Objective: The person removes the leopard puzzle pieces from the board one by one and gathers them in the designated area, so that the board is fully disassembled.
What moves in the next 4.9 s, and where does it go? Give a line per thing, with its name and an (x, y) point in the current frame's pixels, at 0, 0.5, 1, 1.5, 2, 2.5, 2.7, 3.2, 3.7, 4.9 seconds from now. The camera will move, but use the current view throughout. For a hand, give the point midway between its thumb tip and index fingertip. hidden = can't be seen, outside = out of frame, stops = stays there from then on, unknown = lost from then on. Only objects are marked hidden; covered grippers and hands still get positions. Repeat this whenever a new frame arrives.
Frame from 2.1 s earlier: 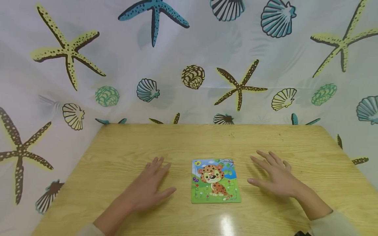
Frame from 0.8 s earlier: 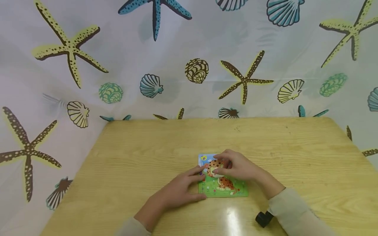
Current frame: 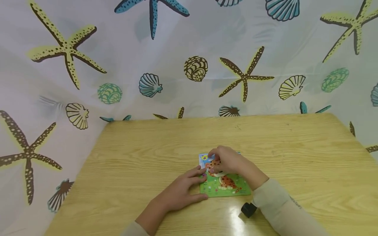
puzzle piece with sun and leopard ear: (209, 162) (209, 161) (209, 158) (218, 155) (242, 148) (251, 154) (251, 156) (252, 156) stops
right hand: (197, 159) (197, 158) (196, 152) (207, 148) (228, 143) (236, 148) (234, 149) (234, 150) (228, 148) (200, 157)

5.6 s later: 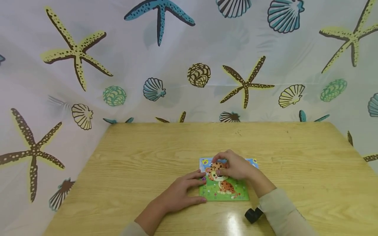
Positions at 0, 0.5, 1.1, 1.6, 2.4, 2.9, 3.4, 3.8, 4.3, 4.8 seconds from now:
puzzle piece with leopard forehead: (221, 166) (221, 165) (218, 166) (223, 165) (256, 155) (266, 158) (269, 162) (269, 163) stops
right hand: (202, 162) (203, 160) (205, 158) (213, 155) (240, 147) (249, 149) (251, 154) (252, 155) (240, 149) (222, 156)

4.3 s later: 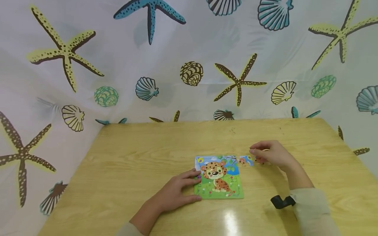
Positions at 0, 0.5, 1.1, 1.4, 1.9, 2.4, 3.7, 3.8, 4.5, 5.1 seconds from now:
puzzle piece with branch and leaves: (230, 165) (230, 165) (230, 165) (228, 165) (230, 164) (229, 161) (264, 152) (267, 154) (283, 156) (285, 159)
right hand: (235, 147) (216, 154) (209, 164) (209, 164) (211, 165) (211, 158) (248, 144) (250, 145) (264, 148) (265, 151)

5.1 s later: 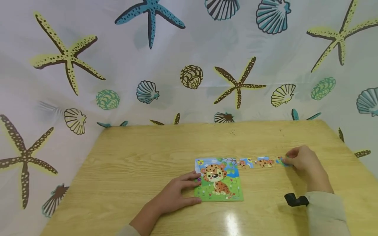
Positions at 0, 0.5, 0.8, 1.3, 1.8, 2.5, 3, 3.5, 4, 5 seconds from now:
puzzle piece with leopard cheek and flowers: (207, 179) (207, 179) (207, 179) (207, 179) (207, 179) (205, 176) (209, 172) (230, 173) (246, 173) (246, 179)
right hand: (265, 153) (241, 142) (223, 150) (204, 162) (195, 170) (195, 167) (200, 164) (218, 166) (230, 166) (230, 167)

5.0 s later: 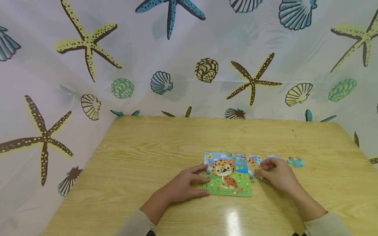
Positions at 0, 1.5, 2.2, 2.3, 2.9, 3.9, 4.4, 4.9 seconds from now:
puzzle piece with leopard nose: (227, 173) (224, 168) (249, 175) (254, 175) (275, 174) stops
right hand: (240, 164) (213, 158) (236, 163) (238, 164) (259, 164) (247, 163) (221, 167) (222, 167)

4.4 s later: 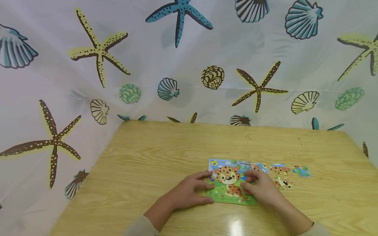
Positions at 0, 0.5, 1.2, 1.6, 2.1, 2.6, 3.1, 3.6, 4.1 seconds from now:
puzzle piece with sky and grass: (243, 181) (244, 179) (244, 177) (247, 175) (265, 178) (295, 178) (308, 183) (306, 182) (311, 185)
right hand: (227, 173) (228, 173) (229, 171) (229, 168) (251, 168) (277, 169) (287, 173) (283, 170) (254, 167)

